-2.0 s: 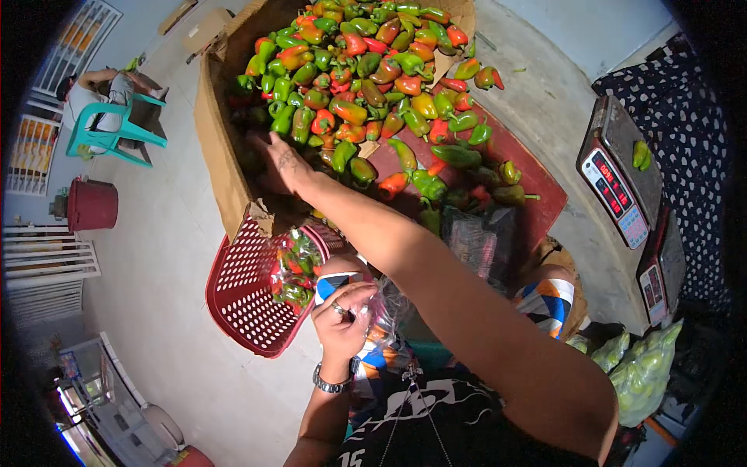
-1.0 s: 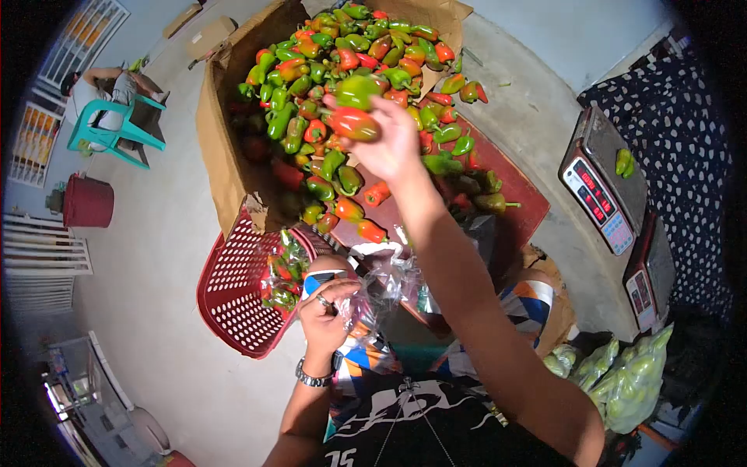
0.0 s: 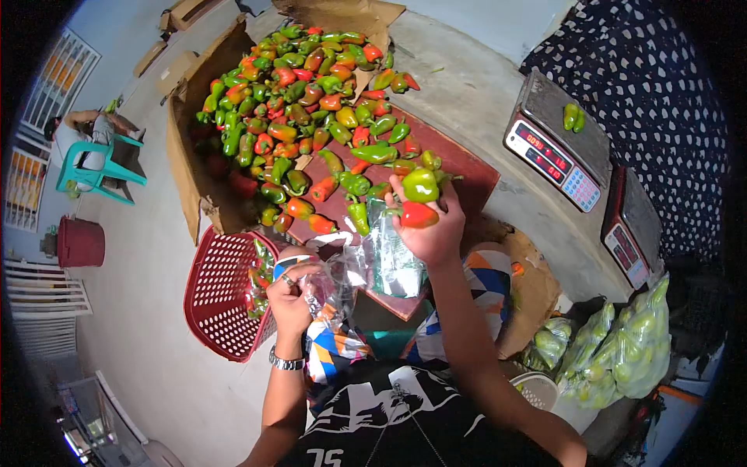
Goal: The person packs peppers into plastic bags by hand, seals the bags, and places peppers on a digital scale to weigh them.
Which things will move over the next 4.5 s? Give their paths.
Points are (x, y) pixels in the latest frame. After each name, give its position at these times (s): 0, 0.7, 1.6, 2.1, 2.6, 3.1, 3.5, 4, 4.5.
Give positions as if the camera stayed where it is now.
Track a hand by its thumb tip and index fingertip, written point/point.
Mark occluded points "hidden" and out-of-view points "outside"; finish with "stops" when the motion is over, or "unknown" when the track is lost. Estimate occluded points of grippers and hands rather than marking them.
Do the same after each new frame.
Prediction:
plump light green pepper: (421, 184) (598, 130) (591, 133) stops
red pepper with green patch: (418, 215) hidden (589, 152) (588, 149) (588, 149) (588, 151) (539, 141) (450, 133) (343, 136)
right hand: (449, 183)/(416, 170) (590, 126)/(606, 134) (606, 122)/(620, 136) (469, 276)/(499, 247) (547, 208)/(546, 207) (599, 142)/(609, 146) (579, 141)/(600, 143) (538, 131)/(544, 136) (341, 127)/(354, 128)

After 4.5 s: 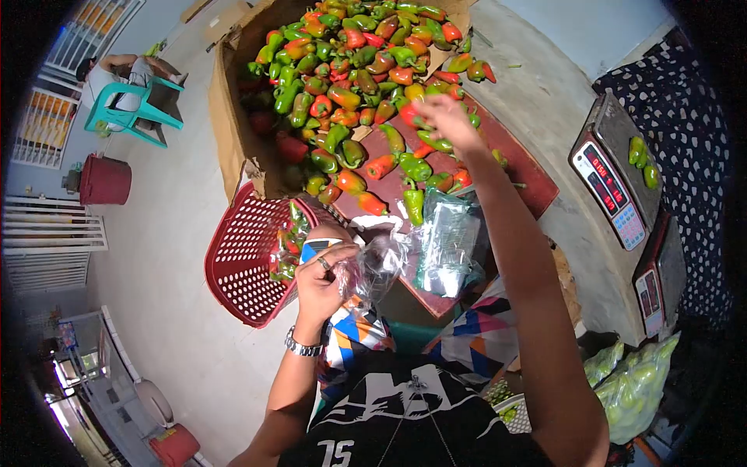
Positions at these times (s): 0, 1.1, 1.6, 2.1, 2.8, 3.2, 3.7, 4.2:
red pepper with green patch: (412, 114) (372, 147) stops
green oblong pepper: (454, 111) (454, 111) (454, 111) (452, 114) (634, 173) (643, 179) (647, 184) (647, 184)
left hand: (348, 266)/(354, 252) (353, 269)/(358, 254) (357, 271)/(357, 257) (359, 267)/(361, 255) (365, 266)/(370, 255) (362, 267)/(369, 258) (360, 268)/(368, 257) (356, 265)/(363, 257)
right hand: (414, 106)/(425, 108) (442, 184)/(424, 179) (424, 181)/(426, 168) (448, 121)/(456, 95) (627, 172)/(624, 170) (638, 181)/(651, 179) (558, 243)/(566, 236) (522, 267)/(533, 262)

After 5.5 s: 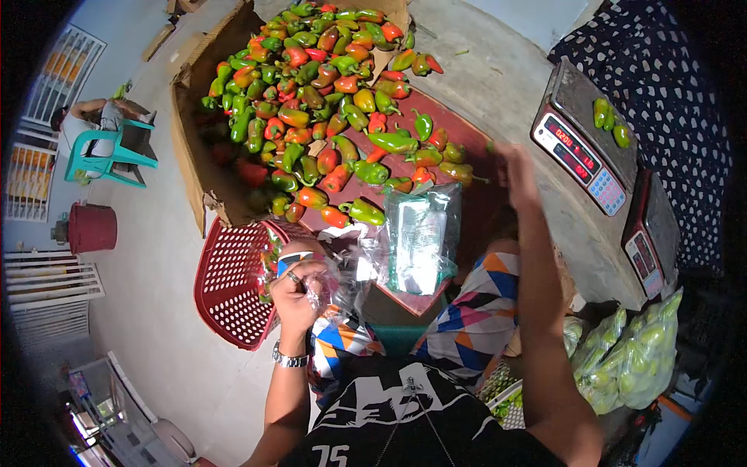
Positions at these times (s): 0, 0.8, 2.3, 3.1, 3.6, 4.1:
small pointed green pepper: (424, 126) (424, 126) (424, 126) (609, 133) (534, 131) (373, 174)
right hand: (502, 147)/(499, 153) (448, 153)/(435, 162) (494, 225)/(496, 226) (607, 144)/(621, 132) (531, 135)/(541, 125) (344, 128)/(343, 116)

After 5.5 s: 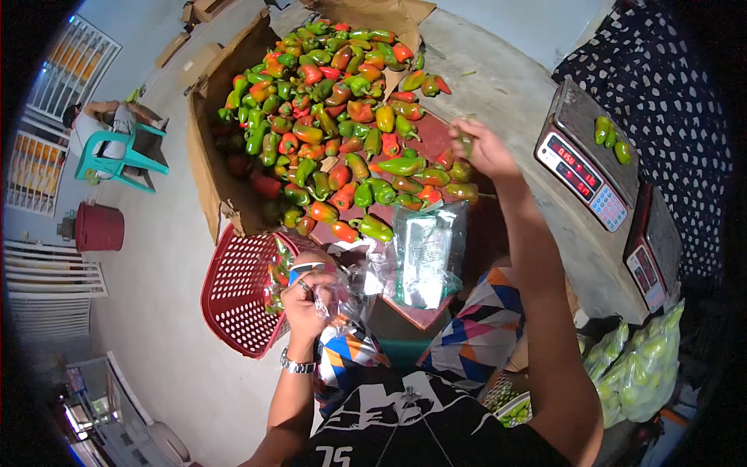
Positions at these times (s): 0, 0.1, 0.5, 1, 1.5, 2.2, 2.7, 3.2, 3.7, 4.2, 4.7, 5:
small olive green pepper: (465, 144) (480, 142) hidden hidden hidden hidden hidden hidden hidden hidden hidden hidden
dark green pepper: (296, 195) (296, 195) (296, 195) (329, 192) (370, 188) (612, 158) stops
yellowish green oblong pepper: (601, 130) (601, 130) (601, 130) (601, 130) (601, 130) (601, 130) (601, 130) (601, 130) (601, 130) (601, 130) (601, 121) (585, 112)
right hand: (463, 119)/(458, 124) (468, 125)/(467, 130) (383, 132)/(390, 116) (301, 202)/(286, 185) (362, 166)/(351, 168) (612, 154)/(622, 166) (620, 156)/(640, 178) (617, 178)/(638, 196) (607, 156)/(632, 161) (630, 146)/(638, 156) (595, 126)/(613, 126) (597, 105)/(579, 95)

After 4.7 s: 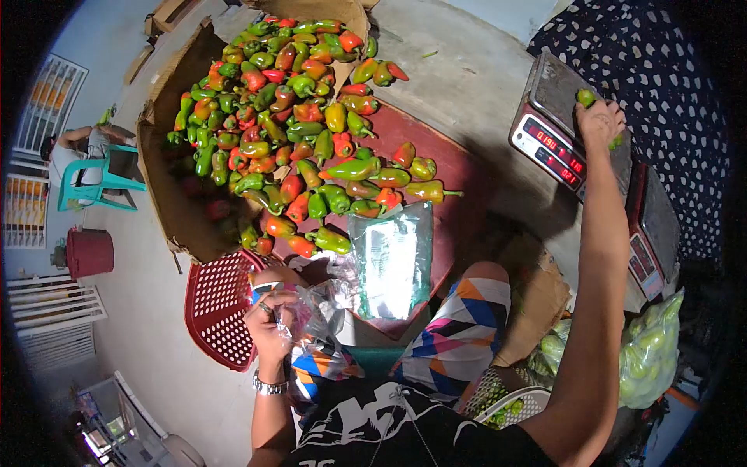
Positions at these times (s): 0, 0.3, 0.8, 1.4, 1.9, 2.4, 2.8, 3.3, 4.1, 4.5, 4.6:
red pepper with green patch: (291, 187) (291, 187) (291, 187) (291, 187) (360, 139) (471, 79) (588, 113) (585, 114) (588, 122) stops
yellowish green oblong pepper: (586, 98) (565, 90) (359, 156) (284, 142) stops
right hand: (579, 104)/(600, 103) (580, 81)/(557, 70) (325, 132)/(332, 148) (400, 135)/(386, 138) (296, 198)/(278, 181) (461, 95)/(463, 82) (585, 114)/(594, 106) (580, 116)/(601, 104) (450, 291)/(460, 284) (461, 275)/(470, 273) (459, 275)/(467, 272)

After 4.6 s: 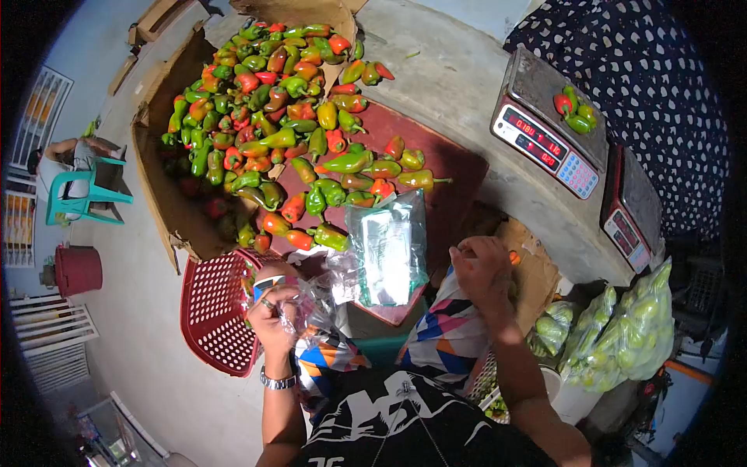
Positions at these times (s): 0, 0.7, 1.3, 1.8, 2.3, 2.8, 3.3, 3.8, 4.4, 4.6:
clear plastic bag: (310, 304) (318, 297) (317, 299) (316, 300) (309, 302) (339, 312) (361, 293) (364, 284) (372, 280) (359, 281)
plump light green pepper: (587, 114) hidden hidden hidden hidden (482, 255) (404, 353) (407, 336) (411, 318) (329, 275)
red pepper with green patch: (563, 105) (559, 105) (567, 109) (574, 113) (565, 161) (525, 273) (441, 381) (411, 345) (441, 335) (419, 332)
dark green pepper: (578, 123) hidden hidden hidden (583, 141) (503, 285) (433, 375) (413, 346) (433, 341) (411, 342)
left hand: (289, 301)/(295, 293) (293, 298)/(297, 290) (293, 298)/(298, 290) (292, 298)/(297, 291) (292, 299)/(296, 285) (320, 317)/(321, 269) (374, 318)/(383, 265) (384, 339)/(420, 296) (377, 345)/(394, 302) (385, 344)/(404, 303)
right hand: (456, 252)/(464, 249) (556, 93)/(590, 101) (564, 105)/(591, 108) (562, 110)/(589, 110) (591, 111)/(586, 121) (549, 249)/(501, 220) (463, 355)/(408, 332) (407, 333)/(388, 320) (456, 306)/(417, 301) (440, 307)/(408, 298)

